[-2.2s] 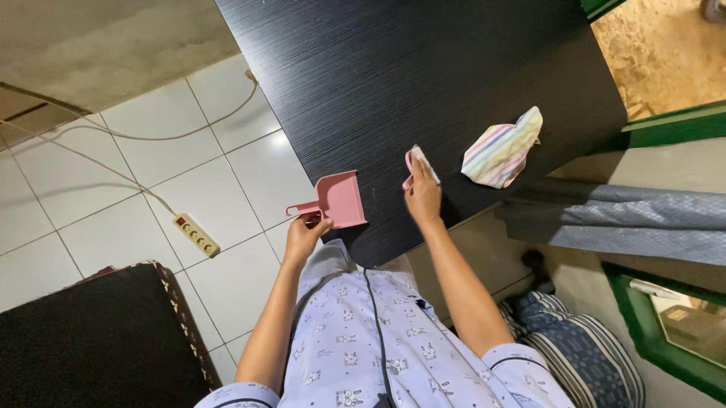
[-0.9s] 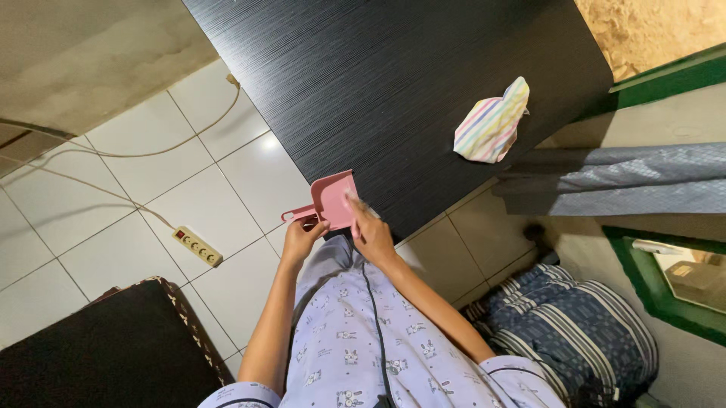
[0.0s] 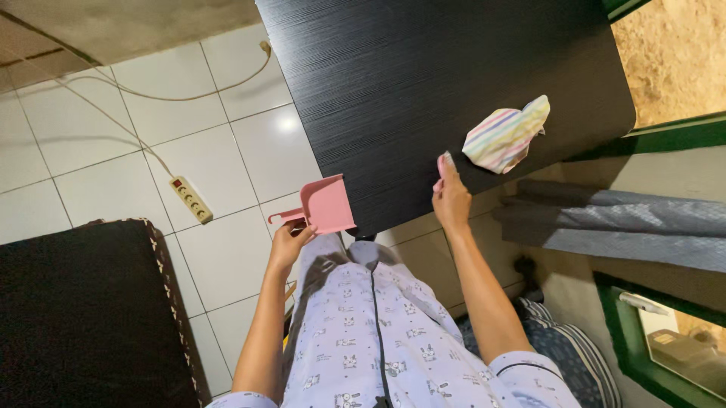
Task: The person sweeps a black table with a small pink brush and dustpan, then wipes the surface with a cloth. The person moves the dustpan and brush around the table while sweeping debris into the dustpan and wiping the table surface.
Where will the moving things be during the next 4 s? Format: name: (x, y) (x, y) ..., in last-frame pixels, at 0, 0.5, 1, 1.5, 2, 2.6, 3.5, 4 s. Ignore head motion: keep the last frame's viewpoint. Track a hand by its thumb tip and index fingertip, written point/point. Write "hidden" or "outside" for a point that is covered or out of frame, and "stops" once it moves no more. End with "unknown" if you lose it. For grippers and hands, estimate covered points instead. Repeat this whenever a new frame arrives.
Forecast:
pink dustpan: (326, 205) (318, 210) (318, 205) (331, 201) (340, 202) (320, 214) (325, 234) (308, 214)
small pink hand brush: (445, 170) (392, 161) (369, 180) (362, 203) (357, 220) (335, 224) (392, 183) (391, 153)
left hand: (313, 226)/(312, 222) (309, 235)/(307, 231) (307, 227)/(307, 224) (319, 223)/(318, 220) (331, 226)/(330, 222) (312, 235)/(309, 230) (315, 255)/(316, 252) (297, 236)/(297, 232)
right hand: (438, 181)/(439, 148) (393, 174)/(388, 145) (376, 191)/(366, 169) (368, 212)/(356, 189) (367, 226)/(360, 201) (342, 233)/(329, 207) (390, 198)/(386, 169) (391, 164)/(389, 136)

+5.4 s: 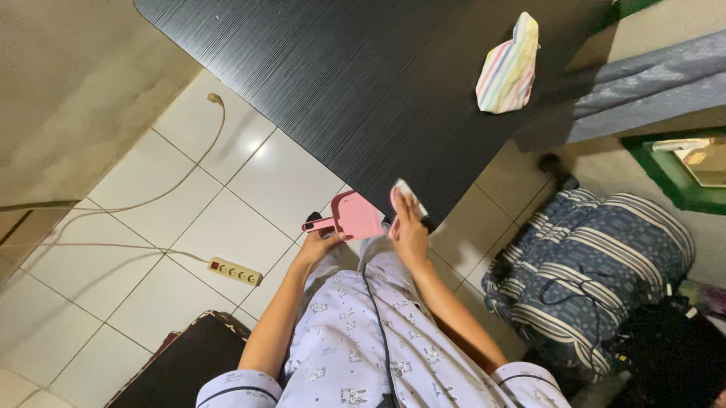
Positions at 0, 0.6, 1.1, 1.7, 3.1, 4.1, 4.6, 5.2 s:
pink dustpan: (354, 216) (335, 208) (296, 170) (319, 87) outside outside outside outside
small pink hand brush: (405, 202) (350, 197) (361, 127) (347, 60) outside outside outside outside
left hand: (343, 234)/(341, 221) (335, 228)/(336, 217) (285, 199)/(286, 189) (307, 106)/(308, 110) outside outside outside outside
right hand: (395, 225)/(396, 189) (352, 216)/(341, 186) (363, 135)/(359, 111) (349, 77)/(343, 41) outside outside outside outside

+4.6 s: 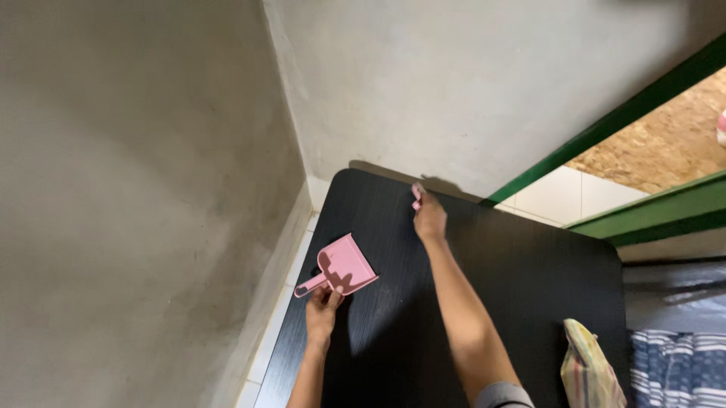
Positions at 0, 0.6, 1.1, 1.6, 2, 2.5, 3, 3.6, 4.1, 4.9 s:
pink dustpan: (345, 266) (337, 261) (333, 277) (323, 313) (322, 301) (325, 320) (330, 339) (326, 348) (309, 352) (286, 353)
small pink hand brush: (417, 196) (386, 190) (361, 181) (355, 232) (354, 276) (378, 280) (427, 276) (425, 309) (389, 287) (331, 325)
left hand: (338, 284)/(337, 280) (332, 283)/(329, 279) (329, 301)/(327, 297) (316, 342)/(316, 337) (320, 330)/(320, 327) (321, 353)/(320, 348) (323, 370)/(322, 363) (319, 382)/(317, 378) (304, 387)/(303, 387) (283, 389)/(282, 381)
right hand: (418, 200)/(415, 183) (381, 200)/(377, 189) (362, 184)/(358, 175) (367, 239)/(358, 231) (368, 288)/(356, 283) (386, 300)/(381, 293) (427, 289)/(428, 280) (425, 326)/(423, 316) (392, 306)/(388, 288) (344, 327)/(329, 318)

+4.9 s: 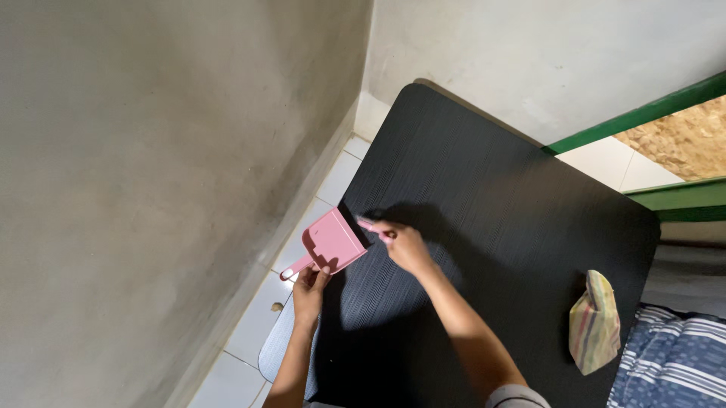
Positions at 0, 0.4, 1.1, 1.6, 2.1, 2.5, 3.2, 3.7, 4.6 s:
pink dustpan: (331, 241) (326, 251) (324, 272) (336, 292) (327, 297) (316, 302) (316, 309) (315, 323) (312, 332)
small pink hand brush: (375, 227) (379, 173) (374, 233) (437, 240) (417, 233) (369, 276) (393, 265) (374, 303) (374, 281)
left hand: (326, 269)/(324, 264) (320, 276)/(318, 271) (317, 300)/(318, 296) (326, 319)/(326, 315) (319, 327)/(318, 321) (309, 331)/(309, 323) (307, 339)/(307, 332) (307, 351)/(305, 343) (307, 363)/(305, 353)
right hand: (387, 231)/(375, 221) (384, 187)/(373, 174) (384, 251)/(368, 243) (439, 251)/(432, 239) (423, 246)/(417, 231) (385, 289)/(370, 275) (405, 272)/(393, 263) (385, 313)/(379, 302) (382, 296)/(371, 283)

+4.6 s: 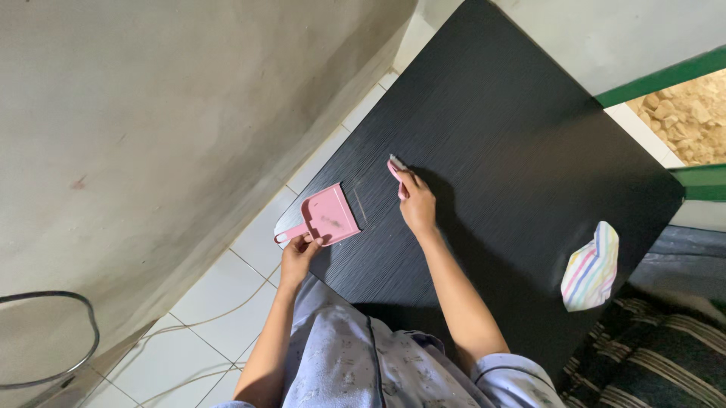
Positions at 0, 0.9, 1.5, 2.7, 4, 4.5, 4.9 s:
pink dustpan: (328, 215) (339, 230) (339, 240) (337, 243) (343, 262) (352, 263) (363, 274)
small pink hand brush: (398, 173) (403, 224) (413, 219) (424, 225) (443, 275) (496, 342) (443, 299)
left hand: (319, 240)/(317, 234) (327, 253)/(327, 247) (327, 263)/(328, 255) (307, 265)/(309, 254) (306, 276)/(308, 264) (313, 274)/(316, 261) (326, 286)/(328, 273)
right hand: (402, 190)/(395, 173) (402, 242)/(401, 228) (413, 234)/(413, 223) (425, 240)/(425, 227) (436, 293)/(449, 280) (500, 342)/(505, 335) (448, 306)/(453, 296)

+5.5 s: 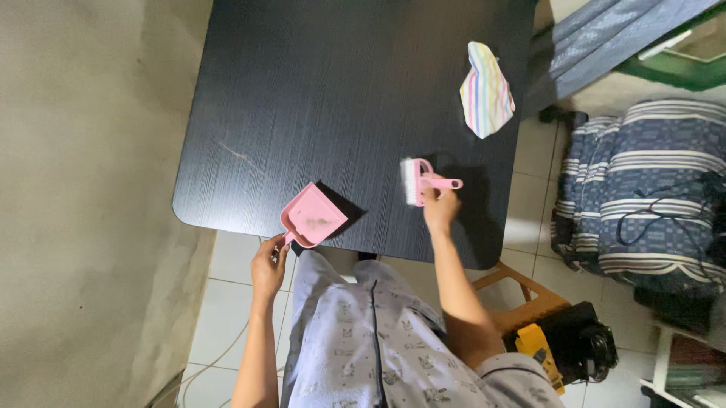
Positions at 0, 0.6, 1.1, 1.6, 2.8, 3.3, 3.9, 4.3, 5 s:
pink dustpan: (312, 215) (325, 211) (319, 215) (274, 224) (208, 225) (205, 234) (197, 238) (206, 230) (248, 220)
small pink hand brush: (421, 182) (452, 198) (377, 219) (390, 222) (312, 237) (277, 234) (255, 227) (346, 163) (417, 193)
left hand: (287, 244)/(283, 235) (302, 243)/(297, 232) (296, 247)/(292, 237) (248, 257)/(245, 246) (183, 260)/(180, 250) (184, 271)/(181, 261) (176, 276)/(172, 266) (181, 267)/(178, 256) (216, 249)/(214, 238)
right hand: (426, 184)/(427, 176) (456, 200)/(457, 191) (386, 220)/(387, 212) (395, 224)/(396, 216) (321, 239)/(309, 234) (283, 229)/(284, 229) (262, 221)/(272, 219) (354, 171)/(354, 161) (418, 206)/(421, 197)

